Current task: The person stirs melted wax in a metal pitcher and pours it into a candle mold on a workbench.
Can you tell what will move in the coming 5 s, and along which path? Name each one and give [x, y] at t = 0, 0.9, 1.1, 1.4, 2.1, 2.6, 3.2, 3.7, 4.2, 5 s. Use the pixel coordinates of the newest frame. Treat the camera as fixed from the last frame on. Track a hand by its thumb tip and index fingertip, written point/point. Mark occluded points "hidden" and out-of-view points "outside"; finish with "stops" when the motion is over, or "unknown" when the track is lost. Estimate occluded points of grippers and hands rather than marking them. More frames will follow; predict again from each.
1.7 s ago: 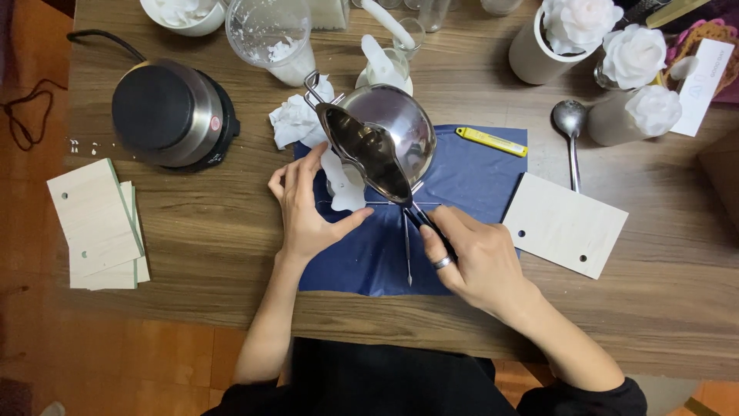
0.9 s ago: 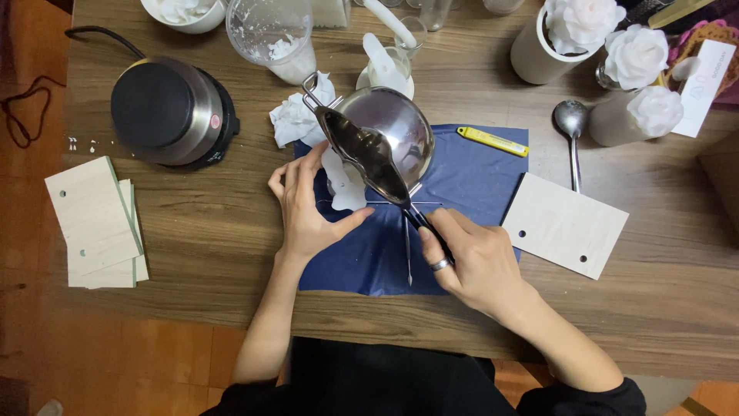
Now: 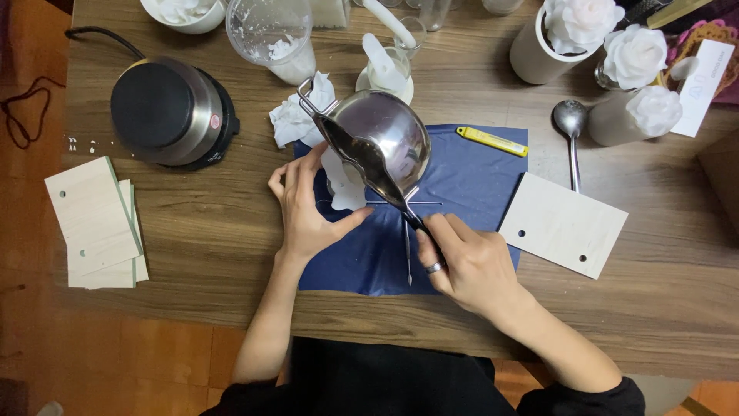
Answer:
steel pouring pitcher with black handle: [376, 141] [376, 142] [375, 141] [376, 143] [370, 146] [366, 146] [361, 149] stops
left hand: [376, 211]/[323, 143] [375, 210]/[326, 144] [380, 219]/[322, 141] [299, 196]/[272, 98] [255, 177]/[291, 83] [248, 183]/[283, 85] [242, 187]/[276, 90] [244, 188]/[275, 90] [240, 188]/[272, 93] [240, 184]/[273, 96]

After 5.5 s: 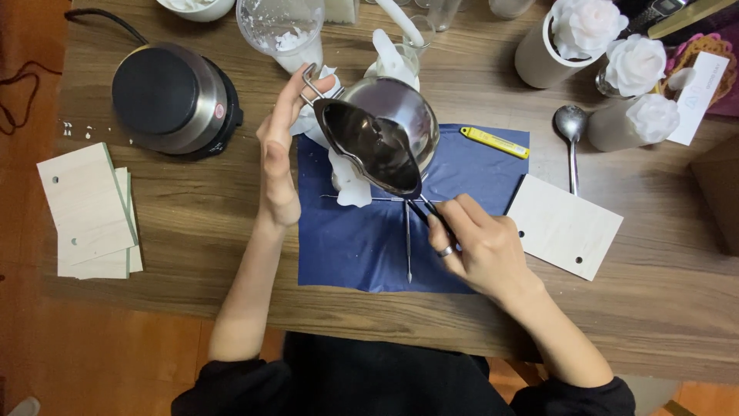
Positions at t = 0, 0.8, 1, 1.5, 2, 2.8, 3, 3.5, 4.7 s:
steel pouring pitcher with black handle: [378, 136] [386, 130] [390, 129] [398, 122] [401, 124] [392, 139] [387, 149] [376, 154] [362, 166]
crumpled white tissue: [308, 120] [308, 120] [308, 120] [308, 120] [306, 115] [360, 149] [393, 180] [396, 180] hidden
left hand: [271, 151]/[305, 68] [259, 130]/[280, 60] [256, 109]/[262, 60] [304, 141]/[307, 108] [307, 138]/[302, 126] [341, 155]/[344, 156] [368, 129]/[368, 150] [378, 183]/[375, 190] [356, 173]/[370, 179]
right hand: [436, 217]/[439, 220] [446, 207]/[455, 223] [447, 207]/[446, 223] [454, 204]/[450, 220] [457, 206]/[451, 231] [449, 218]/[447, 246] [449, 224]/[448, 253] [444, 231]/[446, 258] [436, 251]/[434, 261]

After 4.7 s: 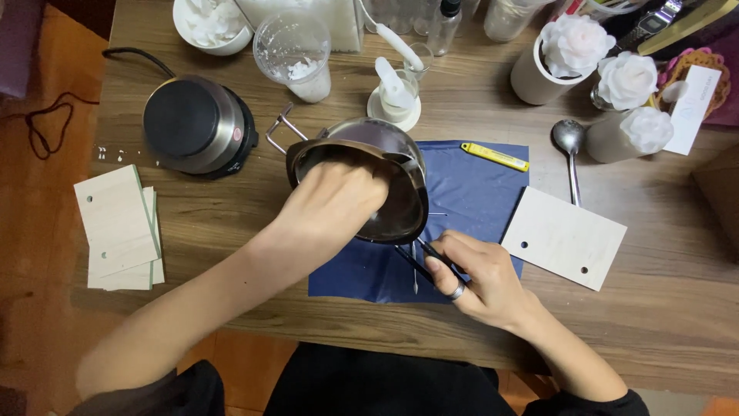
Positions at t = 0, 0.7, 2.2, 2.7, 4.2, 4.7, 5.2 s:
steel pouring pitcher with black handle: [360, 179] [376, 166] [359, 196] [345, 218] [334, 218] [354, 189] [359, 188]
crumpled white tissue: hidden [375, 171] [349, 245] [345, 259] [363, 256] [358, 251] [353, 230]
left hand: [356, 186]/[370, 192] [355, 190]/[358, 207] [321, 253]/[331, 234] [330, 256]/[335, 242] [323, 256]/[340, 259] [337, 239]/[329, 262] [310, 245]/[358, 234]
right hand: [431, 258]/[431, 268] [443, 229]/[443, 256] [435, 252]/[444, 277] [424, 260]/[437, 284] [417, 272]/[426, 288] [431, 255]/[447, 271] [435, 255]/[447, 270]

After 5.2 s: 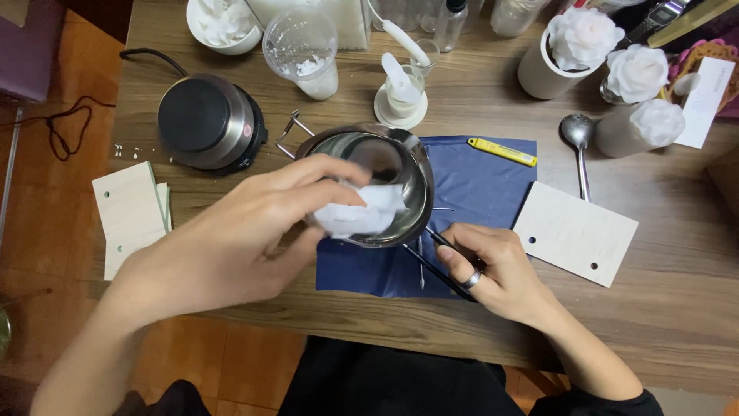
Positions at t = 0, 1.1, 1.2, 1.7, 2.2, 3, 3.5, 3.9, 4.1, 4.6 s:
steel pouring pitcher with black handle: [367, 183] [361, 182] [377, 168] [385, 167] [452, 98] [135, 88] [141, 94] [178, 214] [161, 227] [633, 213]
crumpled white tissue: [360, 211] [380, 226] [388, 199] [406, 211] [256, 191] [316, 196] [313, 208] [322, 222] [329, 231] [276, 233]
left hand: [319, 236]/[366, 225] [375, 219]/[375, 237] [369, 196]/[389, 197] [386, 199]/[388, 215] [232, 194]/[248, 179] [303, 196]/[314, 186] [302, 201]/[310, 206] [322, 234]/[319, 242] [327, 244]/[311, 255] [281, 237]/[273, 227]
right hand: [443, 249]/[454, 264] [437, 244]/[440, 260] [443, 235]/[447, 254] [458, 238]/[459, 260] [513, 209]/[498, 231] [221, 127]/[219, 143] [233, 139]/[228, 151] [261, 250]/[263, 269] [267, 269]/[268, 291] [623, 312]/[597, 310]

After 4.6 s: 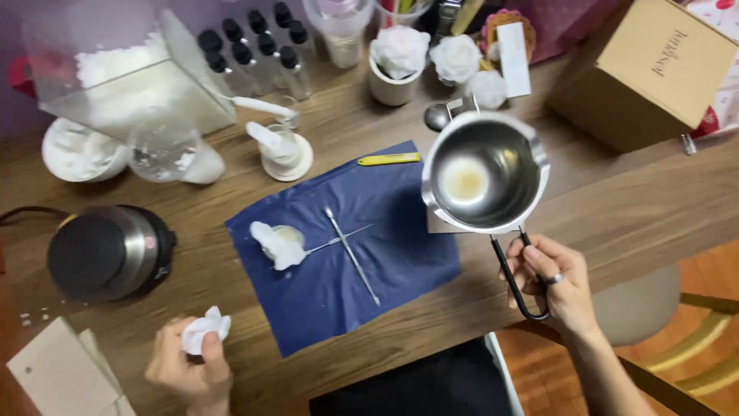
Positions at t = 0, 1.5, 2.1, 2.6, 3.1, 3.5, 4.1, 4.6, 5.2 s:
steel pouring pitcher with black handle: [485, 173] hidden [100, 373] [122, 353] stops
crumpled white tissue: [206, 330] hidden hidden outside outside [167, 397] [194, 292] [217, 284] [217, 284]
pale wooden board with two holes: [443, 225] [289, 338] [214, 329] [170, 324] stops
thin metal pick tool: [329, 243] [329, 243] [329, 243] [329, 243] [329, 243] [329, 243] [316, 250] [329, 250] [329, 249]
double-ended metal spatula tool: [352, 257] [352, 257] [352, 257] [352, 257] [352, 257] [352, 257] [352, 257] [370, 276] [400, 243]
left hand: [209, 333]/[202, 325] [303, 370]/[272, 326] [181, 385]/[109, 394] [175, 405]/outside outside [123, 413]/[153, 390] [221, 309]/[193, 277] [294, 299]/[269, 285] [292, 287]/[276, 274]

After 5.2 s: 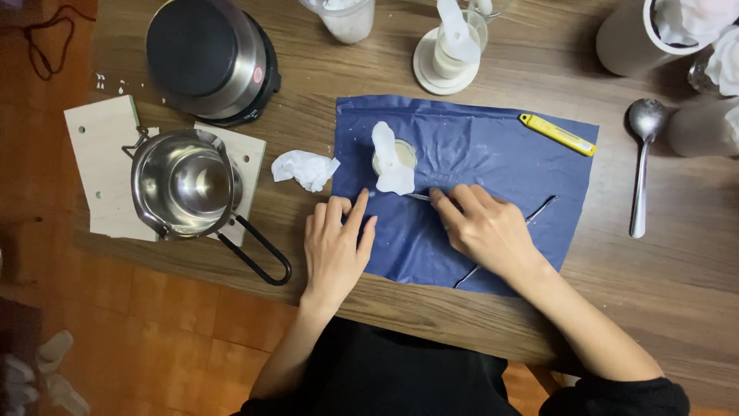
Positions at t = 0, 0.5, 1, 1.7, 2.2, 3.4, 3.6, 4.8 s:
thin metal pick tool: [424, 198] [417, 200] [415, 199] [418, 199] [414, 206] [409, 205] [410, 203] [432, 229]
left hand: [373, 217]/[365, 194] [378, 222]/[366, 195] [379, 222]/[366, 192] [380, 223]/[367, 193] [378, 221]/[367, 193] [377, 221]/[368, 192] [375, 222]/[367, 192] [354, 270]/[355, 279]
right hand: [451, 206]/[439, 200] [439, 207]/[429, 200] [440, 208]/[427, 199] [441, 209]/[429, 199] [436, 214]/[424, 207] [433, 214]/[420, 206] [434, 213]/[420, 205] [473, 238]/[444, 219]

